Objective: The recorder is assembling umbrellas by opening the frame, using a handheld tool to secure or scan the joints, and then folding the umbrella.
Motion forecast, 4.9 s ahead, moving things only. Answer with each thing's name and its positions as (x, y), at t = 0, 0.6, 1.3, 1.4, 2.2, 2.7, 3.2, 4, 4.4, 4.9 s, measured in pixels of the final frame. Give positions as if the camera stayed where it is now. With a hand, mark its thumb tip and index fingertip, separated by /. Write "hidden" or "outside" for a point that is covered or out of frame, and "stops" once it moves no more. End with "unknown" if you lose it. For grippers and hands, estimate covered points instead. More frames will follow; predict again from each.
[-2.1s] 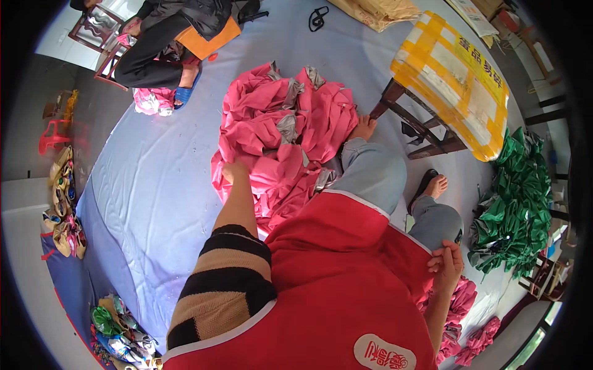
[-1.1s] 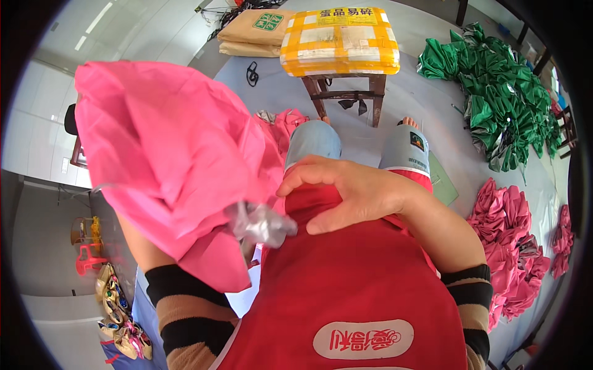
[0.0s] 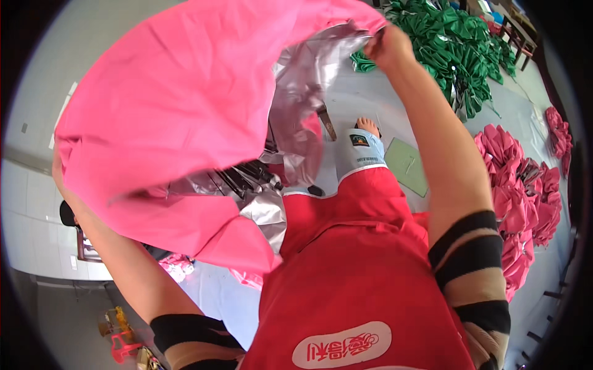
pink umbrella with silver lining: (204, 134) (210, 156) (224, 159) (231, 162) (199, 164) (212, 153) (206, 145) (212, 140) (273, 187) (310, 181)
left hand: (66, 139)/(76, 127) (72, 144)/(73, 132) (106, 152)/(110, 143) (107, 152)/(109, 144) (109, 152)/(100, 136) (115, 117)/(107, 108) (103, 121)/(91, 114) (96, 125)/(111, 108) (229, 165)/(218, 158) (271, 169)/(266, 166)
right hand: (338, 42)/(333, 44) (274, 163)/(271, 168) (347, 108)/(350, 102) (364, 110)/(362, 108) (299, 180)/(290, 169) (305, 217)/(291, 215) (295, 264)/(277, 250) (296, 140)/(294, 140) (308, 190)/(306, 185) (454, 193)/(461, 202)

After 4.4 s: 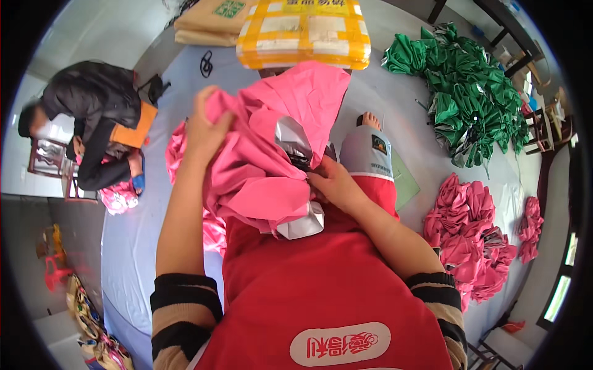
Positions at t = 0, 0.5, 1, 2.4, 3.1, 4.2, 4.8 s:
pink umbrella with silver lining: (269, 153) (301, 157) (245, 71) hidden hidden hidden hidden
left hand: (227, 108)/(217, 94) (270, 129)/(266, 124) (65, 38)/(72, 33) (450, 234)/(438, 222) outside outside unknown
right hand: (309, 172)/(306, 165) (448, 240)/(449, 250) (366, 109)/(365, 123) unknown

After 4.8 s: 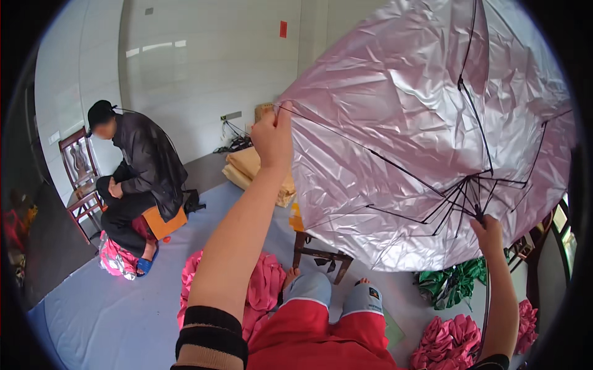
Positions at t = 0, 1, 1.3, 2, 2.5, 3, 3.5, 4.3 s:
pink umbrella with silver lining: (454, 162) (479, 170) (489, 151) (494, 125) (496, 143) (447, 143) (338, 214) (342, 220)
left hand: (288, 104)/(280, 132) (317, 147)/(311, 153) (325, 79)/(320, 78) (442, 304)/(444, 300) (438, 322)/(428, 344) (484, 303)/(480, 313) (302, 296)/(298, 268) (311, 291)/(318, 278)
right hand: (475, 221)/(482, 227) (500, 200)/(504, 212) (507, 186)/(511, 199) (504, 157)/(497, 167) (499, 143)/(493, 151) (455, 134)/(445, 144) (364, 178)/(351, 187) (376, 298)/(380, 291)

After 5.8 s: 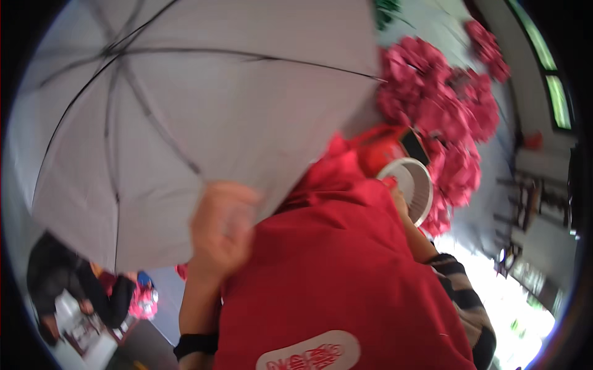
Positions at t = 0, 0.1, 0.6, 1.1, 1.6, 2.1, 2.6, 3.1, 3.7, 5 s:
pink umbrella with silver lining: (148, 88) (148, 88) (148, 88) (131, 78) (130, 82) (130, 81) (132, 80) (139, 92) (145, 112) (137, 101)
red and white tagging gun: (389, 183) (395, 185) (436, 203) (191, 107) (179, 99) (178, 99) (177, 98) (200, 96) (228, 167) (219, 167)
left hand: (246, 215)/(250, 206) (320, 311)/(322, 296) (194, 210)/(180, 184) (171, 122)/(163, 116) (171, 126)/(157, 115) (171, 126)/(157, 114) (173, 127)/(160, 113) (188, 151)/(182, 151) (197, 175)/(195, 176) (182, 184)/(177, 178)
right hand: (387, 198)/(388, 193) (389, 196)/(389, 190) (428, 215)/(422, 199) (177, 117)/(183, 119) (167, 110)/(170, 112) (169, 106)/(170, 112) (166, 104)/(167, 112) (186, 100)/(184, 115) (213, 173)/(215, 178) (205, 168)/(208, 177)

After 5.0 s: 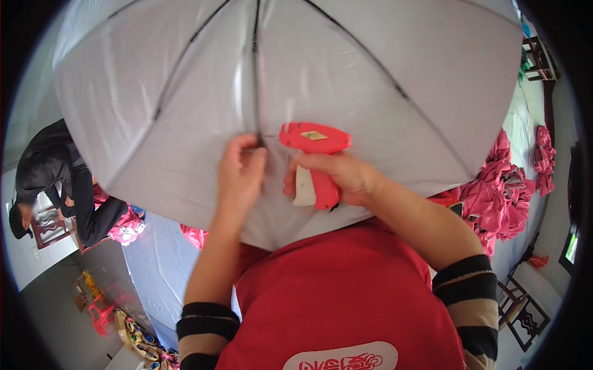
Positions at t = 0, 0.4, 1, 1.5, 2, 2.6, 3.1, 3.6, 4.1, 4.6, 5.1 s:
pink umbrella with silver lining: (259, 37) (261, 2) (266, 3) (266, 6) (265, 7) (266, 36) (270, 42) (270, 50) (270, 51) (272, 50) outside
red and white tagging gun: (315, 159) (327, 93) (307, 63) (310, 57) (304, 60) (318, 173) (317, 168) (318, 163) (316, 166) (315, 164) (308, 160)
left hand: (254, 150)/(250, 141) (256, 83)/(233, 60) (268, 70)/(263, 53) (269, 70)/(266, 53) (270, 69)/(267, 53) (272, 137)/(265, 133) (274, 146)/(271, 144) (272, 146)/(270, 143) (273, 146)/(272, 143) (273, 147)/(273, 144) (268, 145)/(262, 130)
right hand: (300, 152)/(295, 162) (310, 86)/(305, 95) (289, 62)/(287, 67) (297, 58)/(292, 66) (285, 56)/(284, 66) (304, 165)/(297, 173) (300, 161)/(294, 166) (301, 161)/(296, 162) (301, 158)/(295, 164) (299, 159)/(293, 169) (291, 157)/(289, 163)

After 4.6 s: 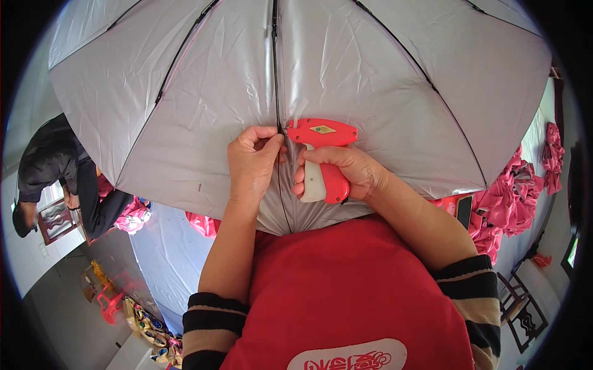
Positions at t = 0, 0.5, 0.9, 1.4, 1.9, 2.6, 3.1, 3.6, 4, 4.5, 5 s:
pink umbrella with silver lining: (275, 32) outside outside outside outside outside outside outside outside stops
red and white tagging gun: (323, 155) (316, 151) (404, 128) (388, 128) (384, 130) (373, 100) (361, 97) (360, 97) (335, 41) (327, 37) (330, 35)
left hand: (279, 136)/(279, 133) (273, 133)/(267, 118) (130, 158)/(96, 164) (118, 128)/(121, 140) (126, 137)/(127, 150) (95, 127)/(98, 141) (96, 121)/(103, 130) (211, 76)/(196, 64) (292, 47)/(282, 33) stops
right hand: (306, 151)/(300, 161) (298, 148)/(295, 154) (396, 115)/(386, 114) (387, 119)/(374, 118) (379, 126)/(364, 123) (362, 94)/(352, 105) (350, 88)/(343, 94) (349, 89)/(343, 95) (317, 35)/(314, 44) (309, 33)/(306, 41) (314, 30)/(308, 41)

